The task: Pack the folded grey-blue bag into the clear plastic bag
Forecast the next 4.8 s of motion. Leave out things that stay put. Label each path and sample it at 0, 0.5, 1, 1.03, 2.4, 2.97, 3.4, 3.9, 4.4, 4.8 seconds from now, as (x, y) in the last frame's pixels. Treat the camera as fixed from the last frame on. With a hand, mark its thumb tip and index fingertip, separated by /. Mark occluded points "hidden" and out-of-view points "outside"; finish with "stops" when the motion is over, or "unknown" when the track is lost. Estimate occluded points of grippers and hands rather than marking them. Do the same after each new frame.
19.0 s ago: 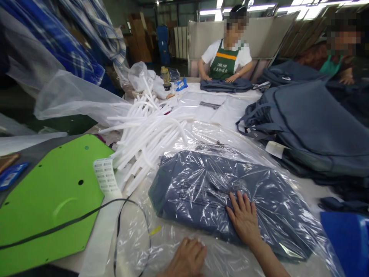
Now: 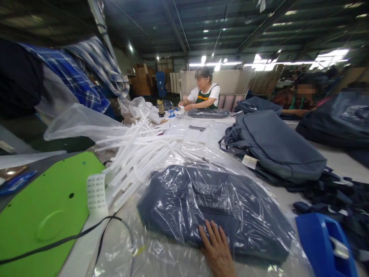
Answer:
folded grey-blue bag: (212, 212) (212, 209) (215, 206) (214, 206) (210, 203) stops
clear plastic bag: (210, 218) (211, 213) (213, 210) (213, 209) (209, 216) (210, 217) (210, 216) (209, 219) (211, 220) (212, 223)
left hand: (197, 260)/(195, 248) (198, 232)/(199, 211) (182, 247)/(187, 226) (181, 244)/(188, 226) (152, 222)/(162, 215) (150, 222)/(159, 217) (149, 226)/(160, 218) (178, 239)/(176, 212) (193, 244)/(203, 225) (193, 244)/(203, 226)
right hand: (207, 240)/(200, 228) (207, 242)/(200, 230) (205, 243)/(202, 231) (205, 243)/(202, 231) (250, 254)/(246, 232) (265, 260)/(254, 237) (266, 266)/(253, 242) (267, 267)/(253, 244) (262, 274)/(251, 248) outside

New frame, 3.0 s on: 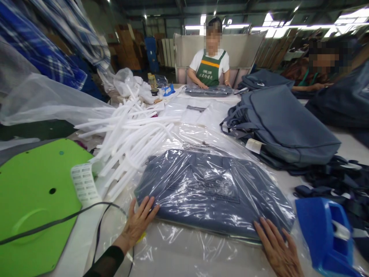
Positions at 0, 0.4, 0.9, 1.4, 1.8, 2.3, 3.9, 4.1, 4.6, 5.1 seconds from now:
folded grey-blue bag: (213, 192) (213, 190) (213, 192) (213, 190) (213, 192) (215, 192) (197, 189) (196, 191) (195, 189) (199, 190)
clear plastic bag: (212, 205) (212, 204) (212, 208) (213, 208) (213, 210) (215, 211) (201, 191) (200, 192) (198, 189) (201, 188)
left hand: (148, 213)/(158, 206) (148, 215)/(159, 207) (180, 229)/(176, 203) (195, 229)/(204, 213) (195, 229)/(204, 213) (195, 229)/(205, 213) (203, 217)/(210, 204) (202, 217)/(209, 206) (205, 216)/(207, 204) (208, 212)/(211, 200)
right hand: (267, 244)/(258, 225) (268, 250)/(257, 229) (268, 250)/(256, 231) (264, 256)/(255, 235) outside outside outside/(304, 260) (328, 252)/(317, 240) (308, 226)/(313, 237) (300, 210)/(303, 227)

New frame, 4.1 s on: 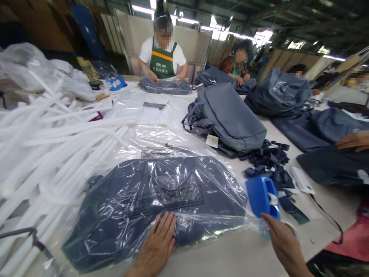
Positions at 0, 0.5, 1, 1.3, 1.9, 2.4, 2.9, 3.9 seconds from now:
folded grey-blue bag: (161, 206) (159, 203) (164, 203) (165, 205) (167, 204) (171, 204) (170, 203) (164, 204)
left hand: (171, 235)/(177, 219) (173, 233)/(174, 217) (176, 226)/(178, 211) (181, 220)/(179, 208) (179, 221)/(179, 208) (181, 220)/(180, 208) (183, 220)/(180, 208) (190, 222)/(201, 210)
right hand: (269, 223)/(262, 215) (256, 207)/(260, 213) (250, 194)/(253, 207) (245, 193)/(253, 205) (251, 191)/(254, 201) (249, 190)/(253, 197) (235, 202)/(232, 194) (229, 203)/(225, 191)

